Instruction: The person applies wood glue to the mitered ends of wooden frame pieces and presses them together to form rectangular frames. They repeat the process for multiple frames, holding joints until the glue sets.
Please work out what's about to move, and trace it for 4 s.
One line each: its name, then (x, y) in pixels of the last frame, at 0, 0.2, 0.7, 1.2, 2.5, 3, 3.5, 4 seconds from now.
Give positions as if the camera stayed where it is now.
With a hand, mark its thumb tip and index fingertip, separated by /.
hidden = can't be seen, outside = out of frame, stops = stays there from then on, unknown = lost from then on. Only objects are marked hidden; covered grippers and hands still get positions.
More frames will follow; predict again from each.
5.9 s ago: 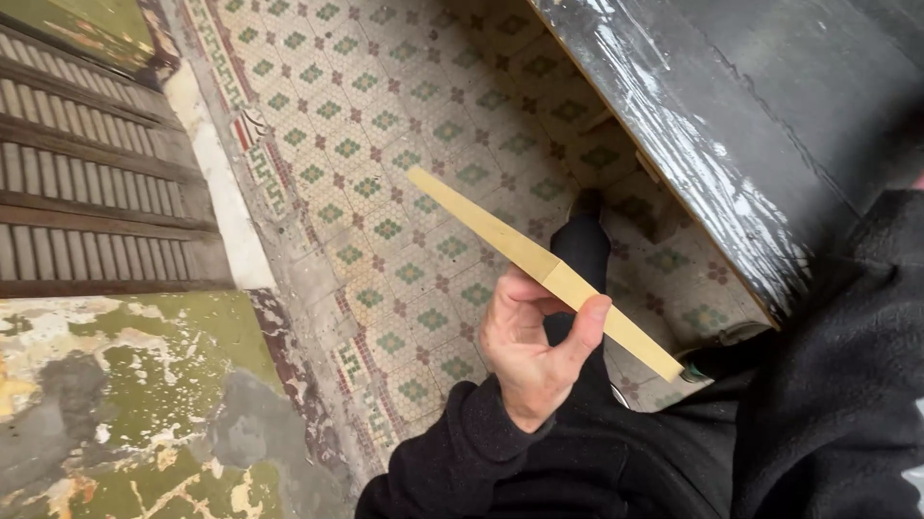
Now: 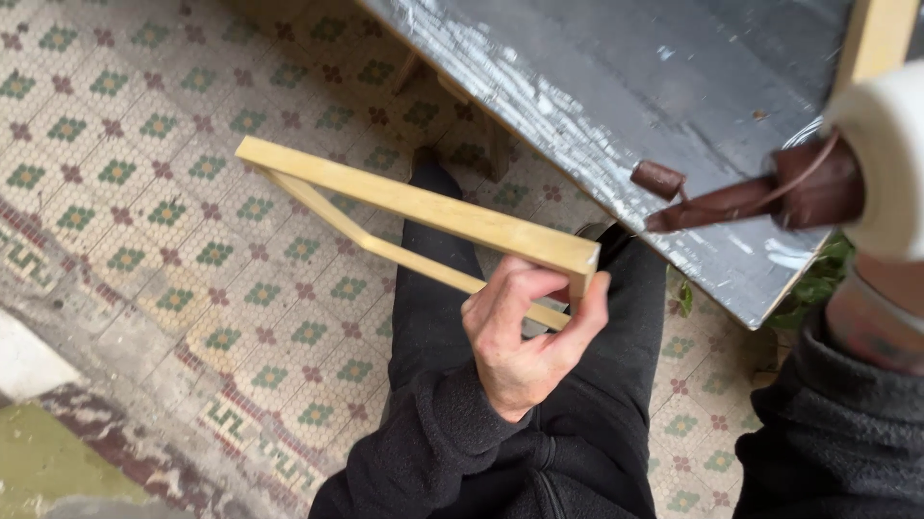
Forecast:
light wooden rectangular frame: (411, 231) (391, 235) (354, 246) (383, 219) (436, 218) (442, 239) (413, 245) (427, 246)
left hand: (606, 282)/(566, 287) (582, 284)/(546, 293) (538, 287)/(502, 298) (540, 271)/(503, 284) (642, 272)/(625, 287) (652, 319)/(635, 320) (638, 310)/(616, 320) (650, 327)/(628, 336)

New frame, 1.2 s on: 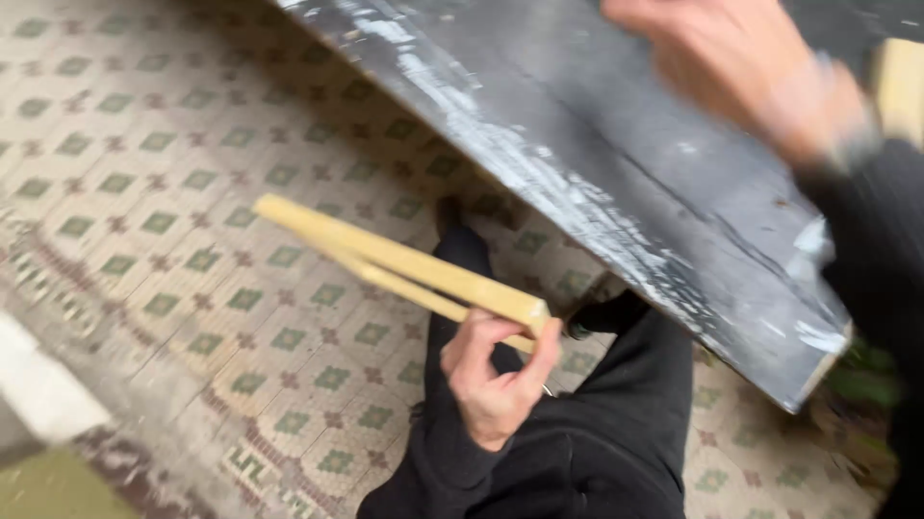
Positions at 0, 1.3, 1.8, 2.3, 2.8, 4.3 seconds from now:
light wooden rectangular frame: (404, 274) (456, 278) (461, 297) (436, 302) (447, 302) (477, 304)
left hand: (544, 323)/(510, 335) (635, 328)/(620, 341) (644, 371)/(629, 372) (632, 362)/(613, 371) (644, 378)/(624, 386) (651, 380)/(626, 386)
right hand: (653, 38)/(613, 16) (732, 480)/(717, 343) (649, 476)/(736, 347) outside/(746, 418) outside/(758, 367) outside/(770, 367)

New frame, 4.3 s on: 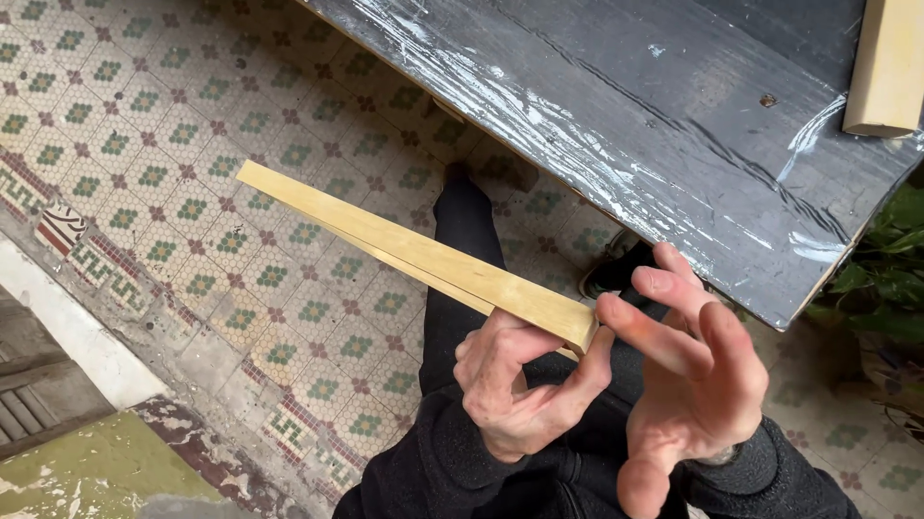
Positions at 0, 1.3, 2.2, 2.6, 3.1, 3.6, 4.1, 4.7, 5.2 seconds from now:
light wooden rectangular frame: (416, 261) (349, 292) (408, 259) (415, 256) (410, 261) (412, 262) (418, 261) (420, 258) (425, 258)
left hand: (608, 327)/(572, 332) (595, 307)/(561, 322) (600, 330)/(568, 330) (605, 324)/(564, 330) (598, 329)/(568, 321) (603, 330)/(574, 324) (604, 326)/(562, 324) (611, 327)/(572, 324) (613, 332)/(574, 331)
right hand: (653, 518)/(729, 300) (684, 490)/(704, 319) (602, 430)/(697, 279) (624, 436)/(736, 303) (607, 498)/(708, 331) (616, 511)/(703, 329) (648, 518)/(751, 344) (707, 383)/(741, 226) (662, 446)/(780, 288)

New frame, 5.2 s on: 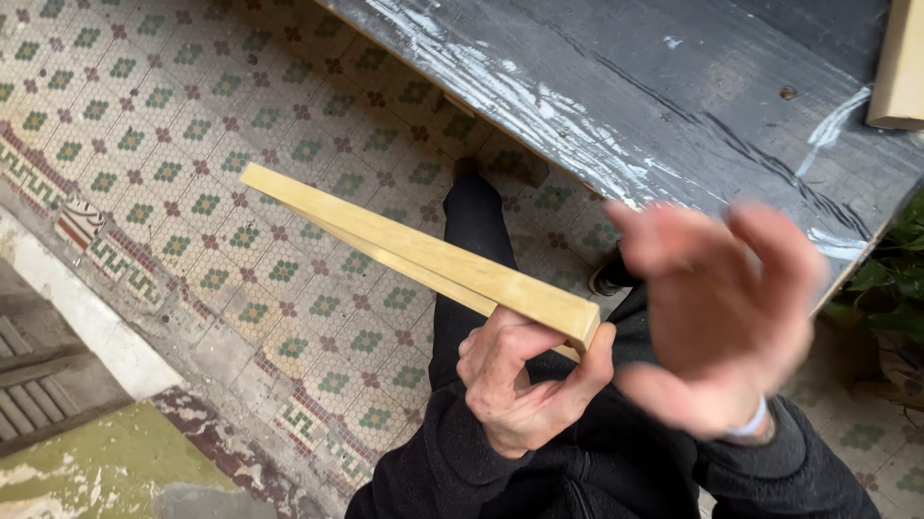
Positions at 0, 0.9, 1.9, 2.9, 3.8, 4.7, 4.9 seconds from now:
light wooden rectangular frame: (419, 259) (323, 221) (329, 284) (374, 287) (314, 238) (339, 353) (336, 356)
left hand: (609, 331)/(568, 331) (366, 251)/(337, 222) (503, 273)/(491, 236) (546, 293)/(534, 246) (397, 284)/(412, 247) (485, 347)/(430, 294) (487, 352)/(430, 299)
right hand: (654, 447)/(769, 286) (621, 252)/(598, 171) (649, 432)/(620, 261) (653, 491)/(651, 308) (685, 391)/(652, 225) (615, 445)/(558, 290) (580, 446)/(546, 311)

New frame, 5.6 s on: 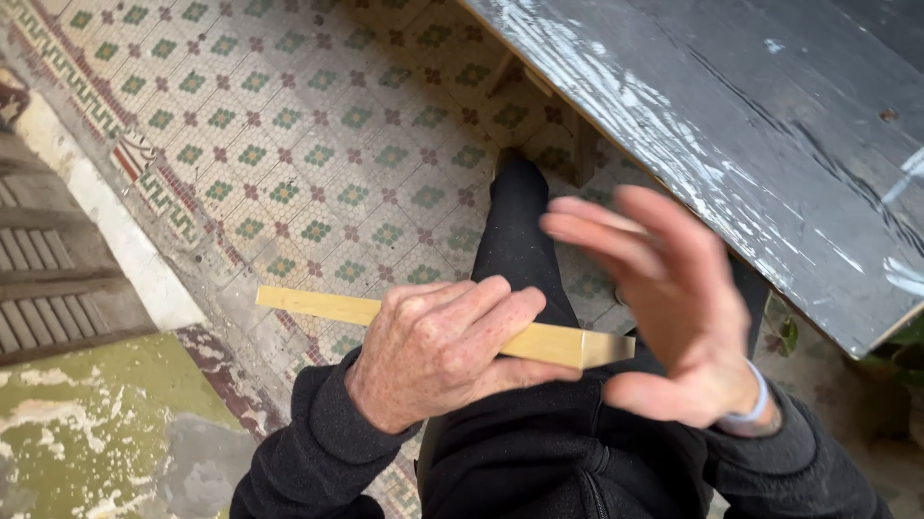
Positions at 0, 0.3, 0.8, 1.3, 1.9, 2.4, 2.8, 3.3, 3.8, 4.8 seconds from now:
light wooden rectangular frame: (433, 324) (445, 325) (403, 316) (371, 182) (371, 205) (330, 233) (315, 223) (309, 230) (266, 261) (349, 231)
left hand: (565, 369)/(529, 299) (569, 388)/(537, 312) (565, 358)/(519, 304) (332, 214)/(348, 194) (434, 218)/(456, 180) (567, 266)/(556, 224) (563, 266)/(562, 218) (560, 253)/(561, 206) (519, 281)/(518, 241) (571, 261)/(565, 219)
right hand: (642, 368)/(677, 195) (595, 327)/(593, 159) (598, 292)/(625, 163) (698, 248)/(644, 172) (699, 318)/(631, 229) (637, 401)/(660, 266) (641, 411)/(655, 274) (732, 335)/(632, 249) outside unknown

